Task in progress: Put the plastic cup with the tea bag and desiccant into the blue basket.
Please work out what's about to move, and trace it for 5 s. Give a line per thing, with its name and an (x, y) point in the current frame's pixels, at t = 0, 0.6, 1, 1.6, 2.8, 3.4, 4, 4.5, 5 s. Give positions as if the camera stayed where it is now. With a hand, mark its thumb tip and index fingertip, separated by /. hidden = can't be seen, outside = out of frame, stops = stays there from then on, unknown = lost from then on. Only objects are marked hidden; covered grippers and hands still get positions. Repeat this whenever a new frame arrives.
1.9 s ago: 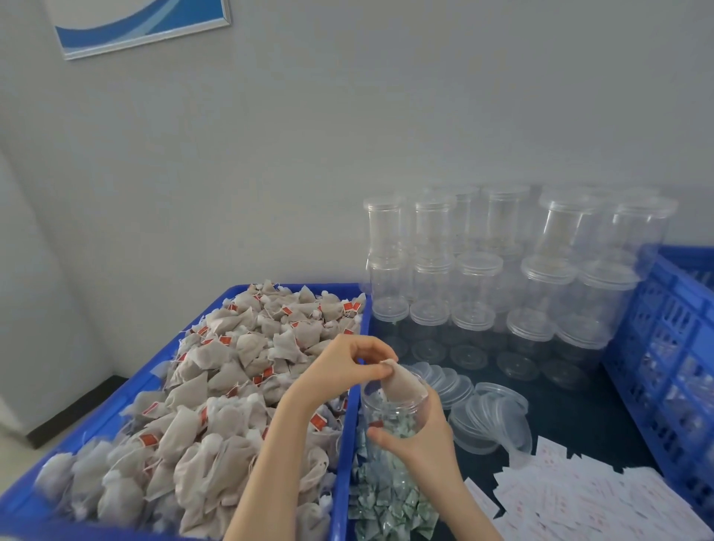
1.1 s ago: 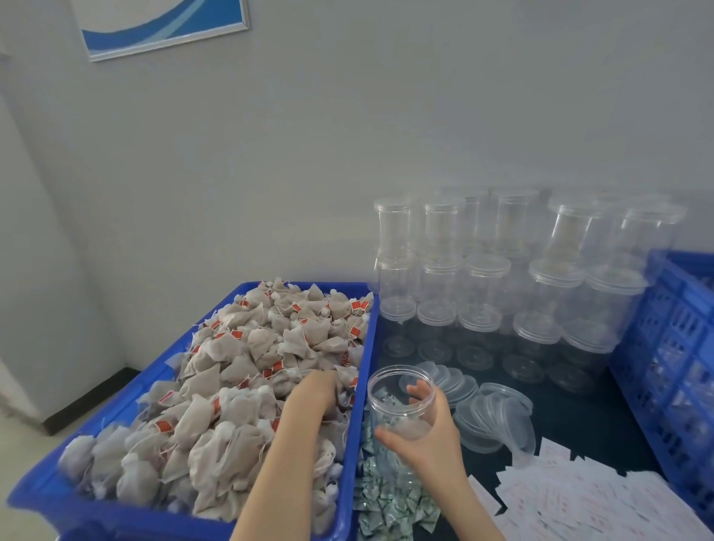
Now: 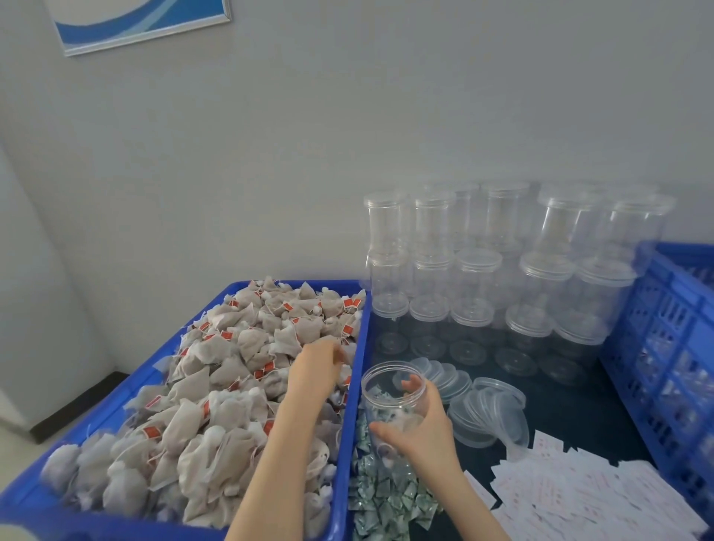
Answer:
white tea bag: hidden hidden hidden (333, 376) (408, 390) (407, 393) hidden hidden hidden
white tea bag: hidden hidden hidden hidden hidden (335, 376) (385, 382) (395, 408) (397, 409)
left hand: (338, 359)/(346, 356) (339, 402)/(339, 402) (343, 398)/(339, 393) (339, 351)/(336, 348) (314, 402)/(317, 387) (330, 358)/(333, 358) (386, 362)/(402, 360) (327, 375)/(338, 357) (331, 382)/(342, 371)
right hand: (369, 433)/(400, 379) (368, 418)/(402, 368) (367, 417)/(401, 367) (368, 415)/(403, 366) (374, 413)/(408, 363) (371, 418)/(406, 367) (369, 426)/(399, 374) (374, 430)/(406, 375) (374, 433)/(407, 376)

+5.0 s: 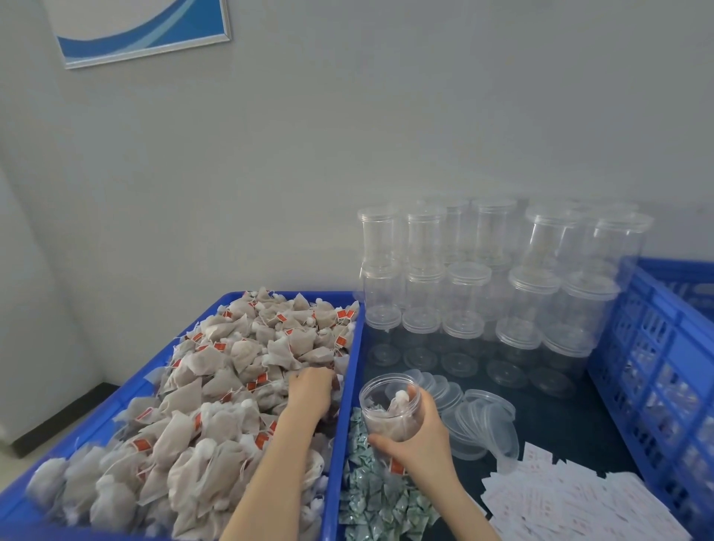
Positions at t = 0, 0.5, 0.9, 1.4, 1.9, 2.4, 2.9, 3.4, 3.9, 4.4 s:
clear plastic cup: (392, 416) (387, 415) (400, 419) (438, 423) (472, 463) (488, 483) (486, 491) (497, 496) (528, 503) (547, 496)
white tea bag: hidden (338, 355) (394, 399) (437, 425) (472, 464) (496, 487) (495, 496) (506, 499) hidden hidden
small green desiccant packet: hidden hidden hidden hidden hidden hidden hidden (473, 442) (512, 459) (556, 479)
left hand: (323, 394)/(335, 383) (341, 346)/(343, 346) (393, 388)/(399, 381) (438, 411)/(446, 415) (473, 436)/(468, 440) (418, 480)/(412, 468) (397, 472)/(405, 472) (443, 430)/(451, 424) (506, 474)/(518, 472) (538, 463)/(550, 461)
right hand: (365, 445)/(398, 389) (362, 443)/(396, 386) (371, 443)/(405, 387) (408, 440)/(436, 388) (436, 476)/(468, 418) (454, 512)/(492, 451) (451, 519)/(491, 456) (462, 521)/(501, 461) (483, 523)/(518, 460) (503, 515)/(544, 454)

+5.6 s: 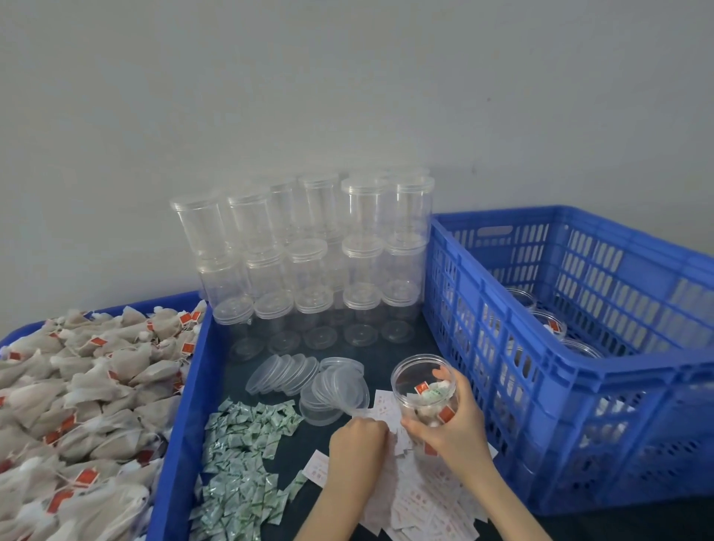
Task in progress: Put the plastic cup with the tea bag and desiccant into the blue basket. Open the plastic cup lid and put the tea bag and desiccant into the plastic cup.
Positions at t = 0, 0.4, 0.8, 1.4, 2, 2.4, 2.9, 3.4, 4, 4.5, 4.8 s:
clear plastic cup: (427, 397) (422, 402) (415, 402) (408, 386) (402, 339) (421, 284) (491, 215) (484, 244) (488, 279) hidden hidden
small green desiccant packet: (438, 392) (433, 394) (426, 394) (415, 381) hidden hidden hidden hidden hidden hidden hidden
white printed paper slip: hidden (401, 391) (403, 401) (399, 385) (395, 324) hidden hidden hidden hidden hidden hidden
left hand: (380, 423)/(378, 432) (393, 385)/(401, 370) (407, 389)/(414, 391) (423, 404)/(396, 337) (423, 349)/(387, 285) (404, 316)/(386, 275) (405, 340)/(421, 335) (397, 344)/(411, 340) (391, 342)/(404, 337) (374, 339)/(387, 333) (340, 336)/(353, 328)
right hand: (401, 423)/(433, 367) (396, 430)/(424, 376) (390, 433)/(416, 377) (384, 419)/(409, 359) (368, 342)/(391, 275) (391, 258)/(409, 219) (480, 182)/(510, 177) (469, 231)/(499, 222) (475, 279)/(498, 265) (480, 275)/(491, 277) (465, 236)/(479, 244)

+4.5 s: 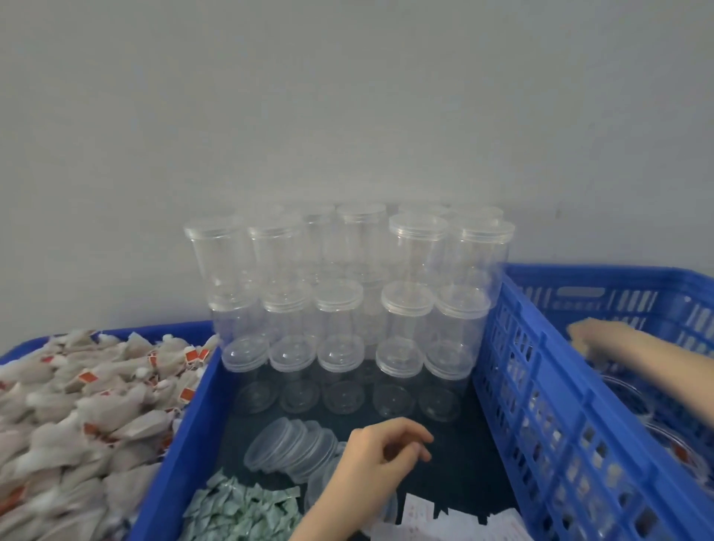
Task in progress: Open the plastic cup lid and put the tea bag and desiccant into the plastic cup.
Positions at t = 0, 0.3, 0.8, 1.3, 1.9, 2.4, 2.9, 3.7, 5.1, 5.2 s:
clear plastic cup: (222, 260) (222, 260) (222, 260) (222, 260) (221, 257) (173, 240) (311, 351) (336, 490) (334, 533) (339, 516)
clear plastic lid: (215, 226) (215, 226) (215, 226) (215, 226) (213, 226) (157, 208) (298, 295) (328, 444) (322, 522) (323, 517)
left hand: (415, 444)/(436, 443) (368, 431)/(388, 429) (317, 357)/(331, 348) (241, 300)/(216, 275) (244, 262)/(178, 240) (205, 244)/(136, 228) (317, 358)/(278, 296) (380, 439)/(361, 379) (380, 512)/(376, 418) (386, 475)/(361, 410)
right hand: (560, 352)/(574, 355) (552, 305)/(572, 320) (366, 370)/(386, 378) (309, 438)/(314, 446) (305, 475)/(302, 485) (308, 478)/(304, 493) (312, 378)/(358, 306) (294, 532)/(347, 436) outside/(361, 464) outside/(378, 458)

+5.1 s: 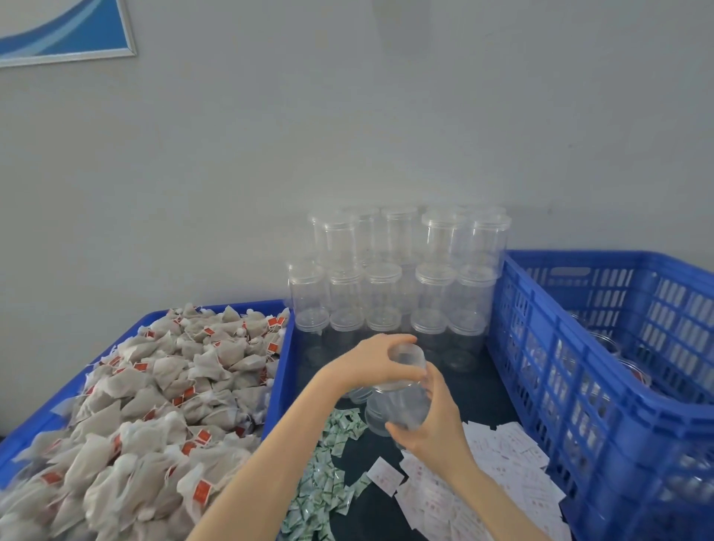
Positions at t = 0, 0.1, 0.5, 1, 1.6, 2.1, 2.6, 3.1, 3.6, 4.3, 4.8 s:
clear plastic cup: (397, 397) (398, 395) (438, 393) (452, 388) (434, 381) (400, 391) (331, 417) (309, 433) (299, 437) (306, 428) (313, 432)
clear plastic lid: (400, 359) (398, 365) (383, 331) (410, 354) (401, 372) (398, 376) (393, 380) stops
white tea bag: hidden hidden hidden hidden hidden hidden hidden hidden (239, 360) (309, 445) (321, 455)
left hand: (427, 372)/(420, 334) (428, 359)/(409, 334) (401, 317)/(374, 306) (428, 350)/(399, 349) (405, 369)/(402, 374) (358, 340)/(362, 338) (235, 406)/(240, 400) (215, 401)/(224, 390) (225, 350)/(229, 350) (303, 395)/(309, 395) (257, 450)/(259, 444)
right hand: (384, 425)/(412, 360) (390, 421)/(421, 361) (418, 418)/(454, 365) (425, 418)/(464, 361) (415, 416)/(447, 357) (376, 427)/(409, 365) (306, 462)/(336, 385) (289, 480)/(318, 395) (275, 491)/(309, 401) (283, 476)/(318, 394) (292, 485)/(323, 402)

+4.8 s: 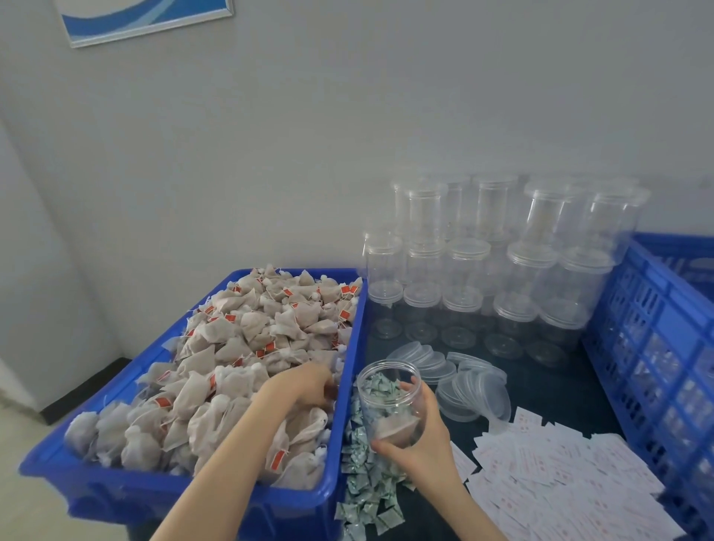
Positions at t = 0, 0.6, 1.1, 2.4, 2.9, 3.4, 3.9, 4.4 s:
clear plastic cup: (390, 405) (381, 406) (388, 407) (396, 409) (385, 409) (400, 411) (405, 406) (408, 406)
white tea bag: hidden (328, 345) (388, 379) (394, 416) (385, 418) hidden hidden hidden
white tea bag: hidden hidden hidden hidden (356, 339) (402, 413) (407, 426) (411, 427)
left hand: (331, 410)/(331, 405) (333, 328)/(342, 324) (396, 360)/(403, 358) (332, 386)/(337, 387) (359, 325)/(363, 324) (395, 399)/(411, 397) (388, 354)/(397, 350) (323, 396)/(328, 396)
right hand: (365, 452)/(401, 376) (356, 452)/(393, 377) (361, 450)/(399, 372) (375, 450)/(405, 380) (362, 454)/(394, 380) (374, 449)/(412, 375) (377, 441)/(414, 374) (382, 447)/(419, 376)

